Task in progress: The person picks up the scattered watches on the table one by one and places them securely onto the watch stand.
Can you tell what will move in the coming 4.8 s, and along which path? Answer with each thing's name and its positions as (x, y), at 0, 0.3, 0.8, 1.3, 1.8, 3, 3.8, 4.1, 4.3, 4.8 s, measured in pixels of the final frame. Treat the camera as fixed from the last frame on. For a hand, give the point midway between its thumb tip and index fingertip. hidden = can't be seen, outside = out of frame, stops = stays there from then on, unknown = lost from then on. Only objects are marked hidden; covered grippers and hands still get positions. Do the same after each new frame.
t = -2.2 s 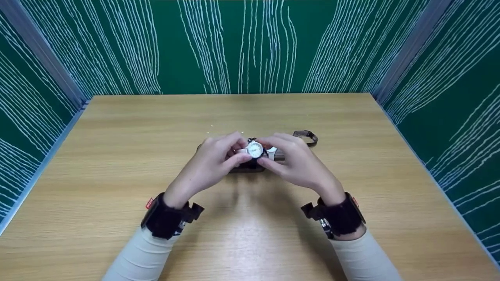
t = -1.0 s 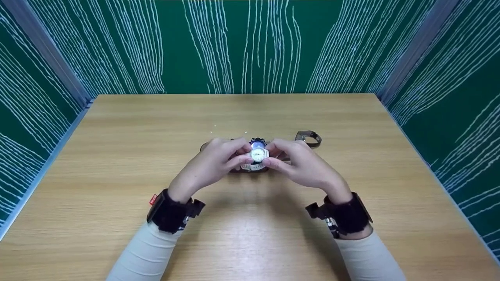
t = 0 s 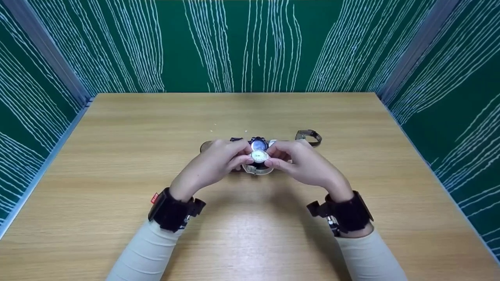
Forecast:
white wristwatch: (259, 158) (258, 159) (259, 162) (262, 157) (278, 144) (308, 130) (304, 138) (300, 141) (298, 141) (294, 143)
left hand: (263, 157) (263, 159) (263, 163) (263, 157) (224, 137) (222, 148) stops
right hand: (275, 161) (274, 162) (276, 166) (279, 160) (293, 147) (323, 130) (318, 137) (314, 141) (311, 144) (308, 149)

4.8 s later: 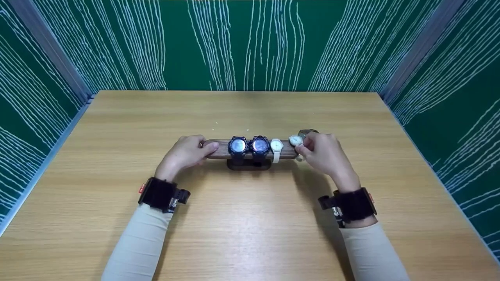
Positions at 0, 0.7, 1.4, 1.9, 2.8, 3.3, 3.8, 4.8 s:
left hand: (223, 148) (223, 148) (223, 148) (224, 148) (223, 148) (223, 148) (224, 148) (225, 137)
right hand: (310, 149) (308, 151) (307, 153) (307, 155) (302, 158) (302, 158) (303, 158) (315, 147)

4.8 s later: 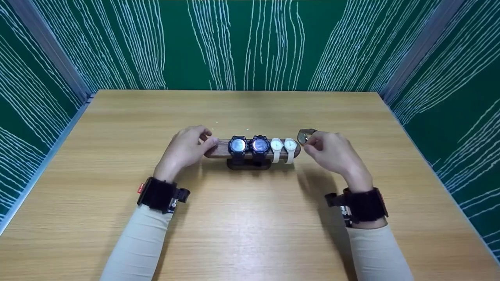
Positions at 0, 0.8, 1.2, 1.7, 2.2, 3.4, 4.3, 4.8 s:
rose-gold wristwatch with dark brown strap: (308, 136) (308, 136) (308, 137) (310, 138) (311, 149) (307, 136) (265, 157) (265, 155)
left hand: (225, 136) (239, 132) (244, 134) (246, 135) (247, 137) (251, 137) (270, 157) (270, 156)
right hand: (315, 147) (324, 139) (322, 143) (319, 147) (321, 157) (319, 140) (283, 160) (282, 157)

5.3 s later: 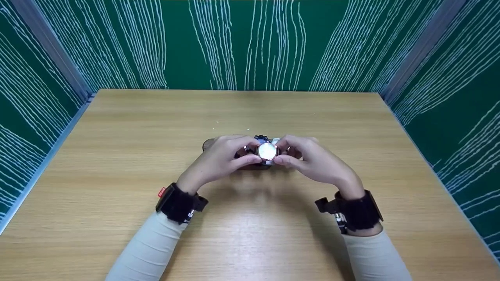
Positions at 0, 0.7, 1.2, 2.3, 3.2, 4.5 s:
rose-gold wristwatch with dark brown strap: (267, 151) (266, 151) (268, 149) (267, 150) (264, 149) (204, 121)
left hand: (272, 152) (271, 154) (270, 151) (270, 153) (265, 149) (210, 121)
right hand: (285, 157) (284, 156) (284, 153) (284, 153) (285, 147) (309, 139)

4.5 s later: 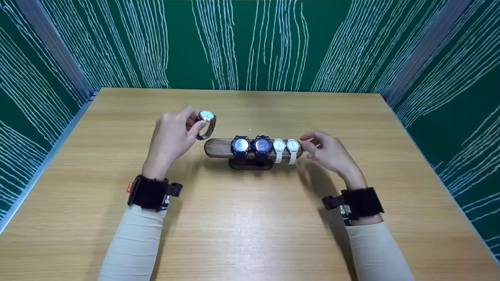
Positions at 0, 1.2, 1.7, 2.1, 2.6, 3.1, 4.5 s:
rose-gold wristwatch with dark brown strap: (206, 121) (209, 140) (211, 142) (212, 143) (214, 144) (217, 145) (223, 146)
left hand: (212, 121) (217, 142) (218, 146) (219, 149) (223, 152) (225, 154) (232, 155)

